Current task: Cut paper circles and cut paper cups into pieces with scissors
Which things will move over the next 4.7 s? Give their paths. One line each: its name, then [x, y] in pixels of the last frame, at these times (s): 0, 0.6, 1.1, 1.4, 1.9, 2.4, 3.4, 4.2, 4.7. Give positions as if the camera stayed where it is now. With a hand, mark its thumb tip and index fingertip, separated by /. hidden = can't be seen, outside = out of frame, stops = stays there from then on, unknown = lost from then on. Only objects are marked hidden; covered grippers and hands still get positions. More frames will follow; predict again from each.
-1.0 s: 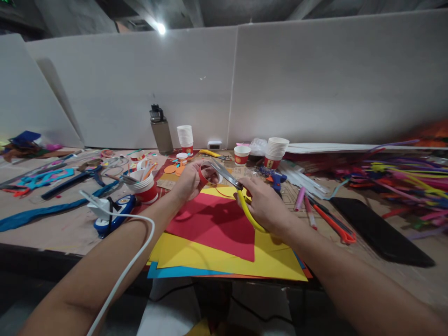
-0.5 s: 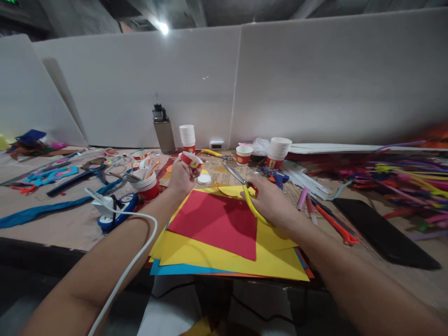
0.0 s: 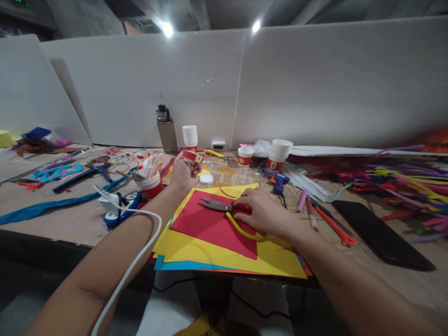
scissors with red and yellow handles: [234, 211] [235, 213] [235, 213] [235, 213] [235, 213] [235, 213] [236, 212] [236, 212] [240, 177]
red and white paper cup ring: [193, 159] [208, 156] [212, 158] [231, 168] [232, 176] [231, 180] [221, 170] [215, 163] [200, 149]
left hand: [198, 160]/[194, 156] [210, 157]/[204, 156] [214, 159]/[205, 157] [228, 173]/[219, 168] [228, 174]/[226, 164] [233, 183]/[234, 175] [227, 177]/[224, 167] [224, 169]/[221, 159] [208, 151]/[204, 142]
right hand: [237, 211]/[234, 208] [227, 189]/[227, 191] [229, 193]/[228, 194] [237, 172]/[235, 165] [237, 176]/[238, 183] [240, 172]/[239, 184] [241, 211]/[240, 201] [254, 226]/[239, 207] [250, 191]/[248, 176]

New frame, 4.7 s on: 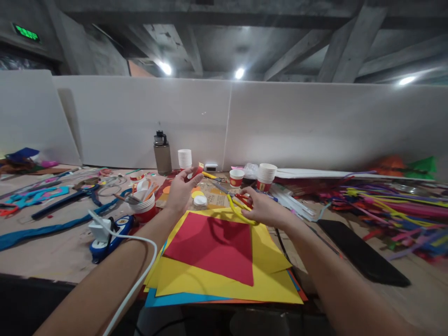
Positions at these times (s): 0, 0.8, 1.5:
scissors with red and yellow handles: [232, 199] [218, 190] [220, 191]
red and white paper cup ring: [195, 173] [203, 178] [206, 198]
left hand: [203, 175]/[199, 166] [210, 182]/[206, 175] [215, 202]/[213, 198]
right hand: [242, 213]/[240, 198] [219, 193]/[223, 185] [229, 244]/[228, 218]

